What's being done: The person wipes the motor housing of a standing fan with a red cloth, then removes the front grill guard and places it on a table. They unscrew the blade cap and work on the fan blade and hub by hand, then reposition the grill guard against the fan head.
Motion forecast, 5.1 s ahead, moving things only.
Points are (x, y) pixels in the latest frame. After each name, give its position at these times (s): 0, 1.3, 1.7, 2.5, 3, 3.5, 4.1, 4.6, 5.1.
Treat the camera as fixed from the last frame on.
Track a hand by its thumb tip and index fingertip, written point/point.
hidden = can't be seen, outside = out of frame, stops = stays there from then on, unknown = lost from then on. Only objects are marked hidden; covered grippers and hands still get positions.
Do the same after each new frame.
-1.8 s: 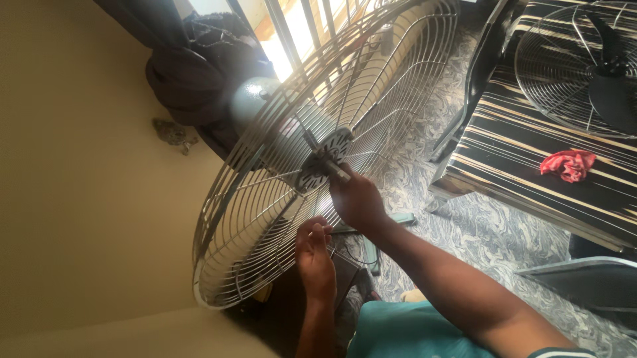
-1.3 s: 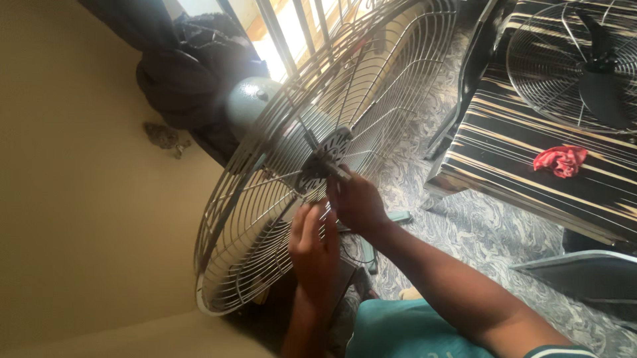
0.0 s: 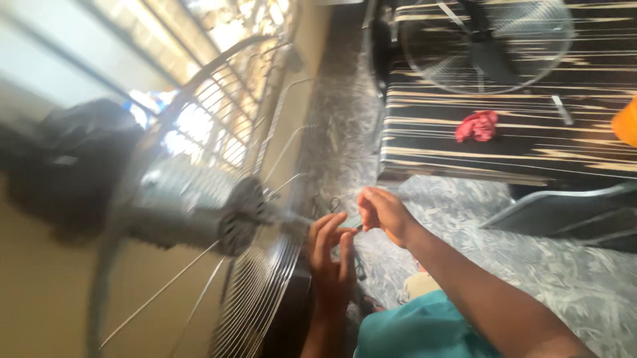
black ring spanner: hidden hidden (550, 77) (439, 170) (390, 266) (330, 260) (299, 129) (286, 150) (285, 187)
left hand: (346, 233)/(342, 215) (515, 53)/(524, 56) (505, 63)/(514, 65) (404, 172)/(399, 166) (328, 260)/(335, 264) (308, 264)/(311, 263) (280, 207)/(266, 203) (274, 203)/(267, 203) (276, 202)/(267, 201)
right hand: (367, 189)/(360, 202) (547, 79)/(546, 73) (551, 75)/(547, 73) (431, 164)/(407, 166) (371, 247)/(351, 253) (343, 259)/(330, 260) (293, 150)/(278, 156) (285, 158)/(272, 162) (277, 182)/(271, 189)

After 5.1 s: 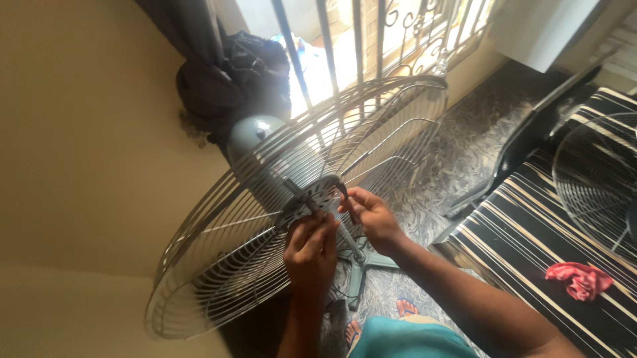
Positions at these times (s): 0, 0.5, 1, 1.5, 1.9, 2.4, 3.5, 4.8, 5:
black ring spanner: (350, 209) (374, 194) (384, 163) (381, 159) (378, 159) (381, 161) (377, 170) stops
left hand: (335, 222)/(331, 217) (318, 237)/(312, 228) (273, 162)/(246, 146) (265, 146)/(250, 144) (269, 148)/(253, 144) (263, 152)/(255, 147) (269, 149)/(257, 149) (283, 168)/(248, 132) (287, 192)/(256, 150)
right hand: (348, 200)/(339, 202) (354, 199)/(353, 199) (345, 188)/(354, 185) (343, 186)/(355, 181) (336, 180)/(351, 175) (339, 182)/(351, 183) (336, 182)/(355, 185) (355, 178)/(351, 185) (354, 181)/(353, 185)

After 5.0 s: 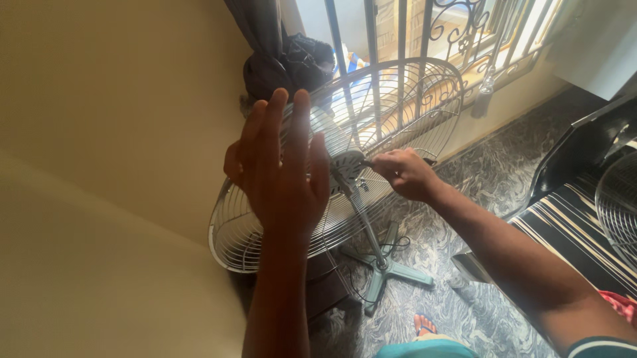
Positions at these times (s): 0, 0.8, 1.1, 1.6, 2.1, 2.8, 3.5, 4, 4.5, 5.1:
black ring spanner: (398, 162) (373, 143) (361, 144) (354, 180) (361, 146) (354, 133) (353, 179) (355, 134) (357, 182) (353, 137)
left hand: (316, 133)/(300, 97) (351, 202)/(346, 191) (356, 199)/(352, 193) (349, 198)/(347, 195) stops
right hand: (378, 165)/(377, 170) (350, 168)/(351, 168) (348, 163)/(350, 162) (354, 183)/(346, 183) (348, 167)/(357, 163) (344, 163)/(350, 160) (349, 184)/(342, 188) (346, 163)/(351, 160) (363, 189)/(353, 188) (341, 162)/(348, 158)

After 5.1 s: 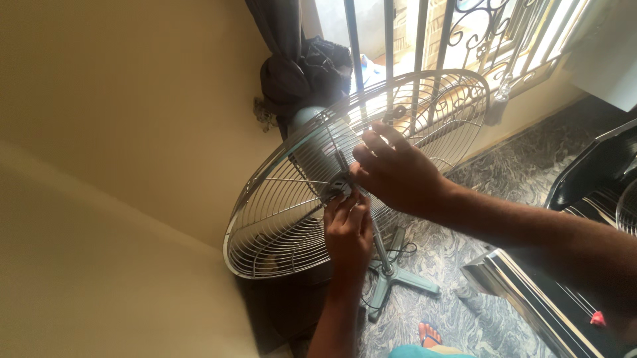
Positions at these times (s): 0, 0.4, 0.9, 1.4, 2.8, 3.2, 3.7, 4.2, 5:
black ring spanner: (374, 145) (381, 181) (387, 148) (377, 184) (408, 156) (380, 151) (376, 182) (393, 149) (373, 149)
right hand: (361, 171)/(369, 167) (376, 177)/(371, 189) (369, 166)/(369, 166) (374, 183)/(369, 191) (378, 173)/(376, 175) (363, 175)/(370, 170) (371, 182)/(366, 181) (367, 174)/(367, 168) (364, 172)/(364, 165)

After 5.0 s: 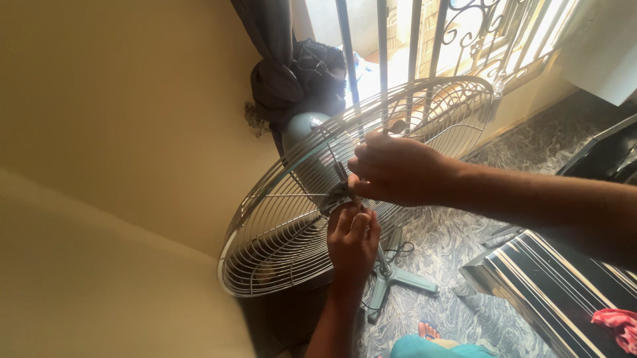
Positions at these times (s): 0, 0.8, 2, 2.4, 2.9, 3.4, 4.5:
black ring spanner: (372, 159) (379, 163) (399, 164) (397, 169) (391, 178) (373, 195) (397, 160)
left hand: (374, 213)/(366, 218) (372, 211)/(367, 217) (361, 214)/(357, 207) (292, 204)/(263, 187) (278, 181)/(269, 171) stops
right hand: (364, 184)/(364, 176) (360, 187)/(379, 185) (355, 190)/(373, 182) (357, 191)/(374, 183) (355, 188)/(375, 185) (358, 189)/(373, 199) (356, 189)/(378, 178)

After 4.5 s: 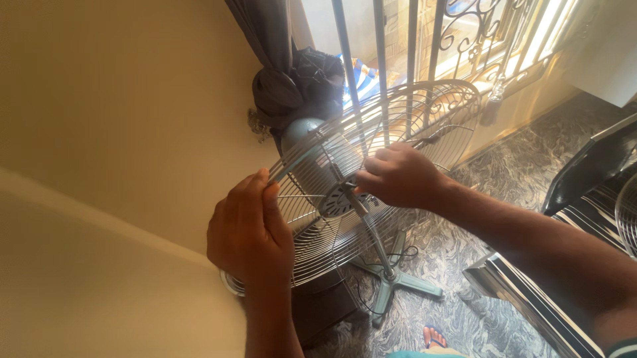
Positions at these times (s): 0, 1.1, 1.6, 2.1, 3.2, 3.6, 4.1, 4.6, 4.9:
black ring spanner: (393, 162) (397, 174) (405, 210) (411, 210) (410, 191) (385, 220) (385, 222) (397, 186) (378, 219)
left hand: (270, 180)/(265, 174) (272, 182)/(264, 173) (283, 202)/(251, 173) (247, 255)/(223, 232) (247, 281)/(232, 260) (265, 296)/(231, 280) (299, 293)/(274, 286) (333, 274)/(330, 259) (320, 276)/(317, 261)
right hand: (353, 192)/(375, 181) (356, 193)/(376, 190) (376, 216)/(376, 212) (379, 214)/(378, 218) (384, 203)/(373, 206) (369, 211)/(365, 216) (369, 225)/(364, 226) (383, 203)/(358, 196) (365, 216)/(359, 217)

